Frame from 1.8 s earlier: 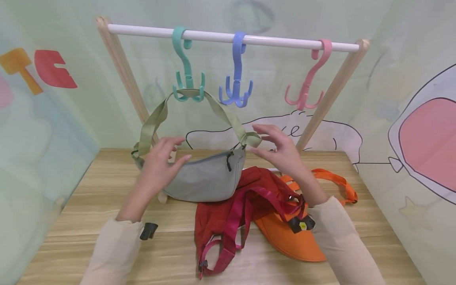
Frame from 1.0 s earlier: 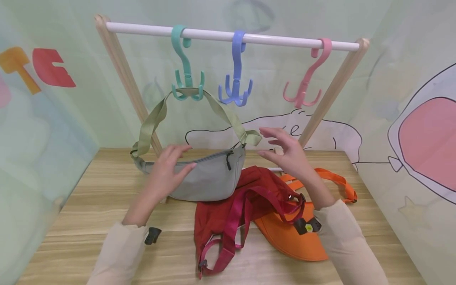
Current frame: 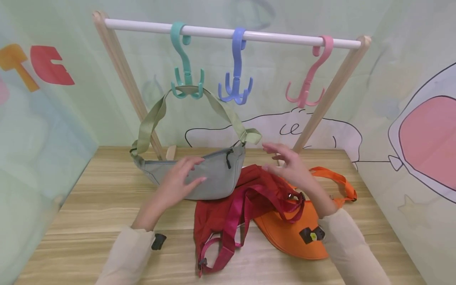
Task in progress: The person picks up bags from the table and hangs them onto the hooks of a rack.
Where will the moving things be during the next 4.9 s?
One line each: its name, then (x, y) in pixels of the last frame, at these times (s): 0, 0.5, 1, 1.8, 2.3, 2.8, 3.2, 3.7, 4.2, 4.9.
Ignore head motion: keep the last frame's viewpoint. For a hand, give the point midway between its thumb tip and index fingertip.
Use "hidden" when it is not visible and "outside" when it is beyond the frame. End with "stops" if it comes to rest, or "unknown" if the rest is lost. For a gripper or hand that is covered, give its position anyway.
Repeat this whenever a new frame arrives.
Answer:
red waist bag: (231, 207) (231, 207) (231, 207) (231, 207) (231, 207) (231, 207) (231, 207) (237, 205) stops
left hand: (197, 169) (205, 180) (214, 189) (223, 202) (229, 208) (232, 206) (235, 206) (237, 206) stops
right hand: (254, 156) (251, 176) (252, 186) (253, 194) (254, 195) (255, 197) (255, 195) (259, 191) (266, 189) (269, 191)

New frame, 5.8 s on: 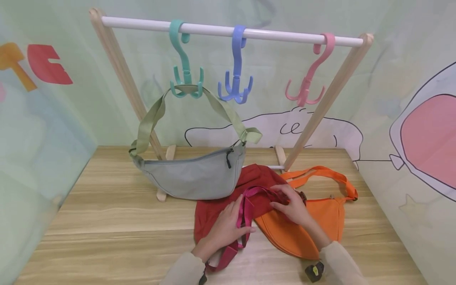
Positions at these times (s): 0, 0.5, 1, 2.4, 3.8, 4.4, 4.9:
left hand: (240, 209) (239, 211) (235, 208) (232, 205) stops

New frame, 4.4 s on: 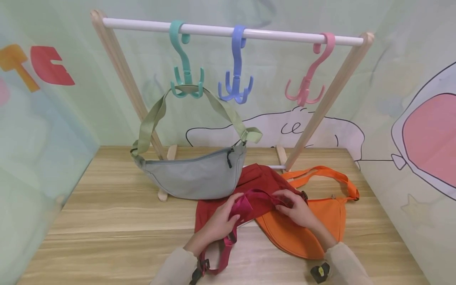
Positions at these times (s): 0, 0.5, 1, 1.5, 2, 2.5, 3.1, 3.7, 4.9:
left hand: (233, 203) (233, 202) (233, 199) (231, 197) (229, 197) (224, 195) (221, 193) (219, 195) (218, 196)

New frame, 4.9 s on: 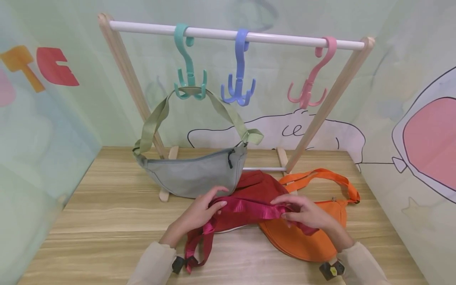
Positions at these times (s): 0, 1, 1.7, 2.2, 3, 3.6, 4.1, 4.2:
left hand: (219, 197) (220, 197) (221, 191) (221, 188) (220, 176) (219, 165) (216, 159) (215, 158)
right hand: (268, 209) (270, 207) (268, 197) (269, 193) (269, 181) (269, 174) (268, 169) (267, 168)

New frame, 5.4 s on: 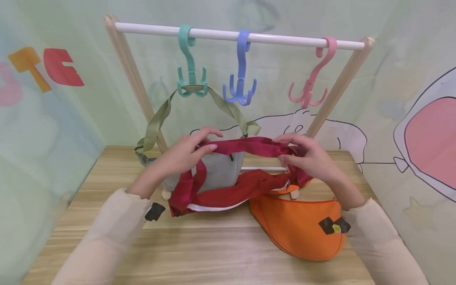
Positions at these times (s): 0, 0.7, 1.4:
left hand: (211, 143) (205, 132) (203, 124)
right hand: (268, 150) (266, 140) (265, 132)

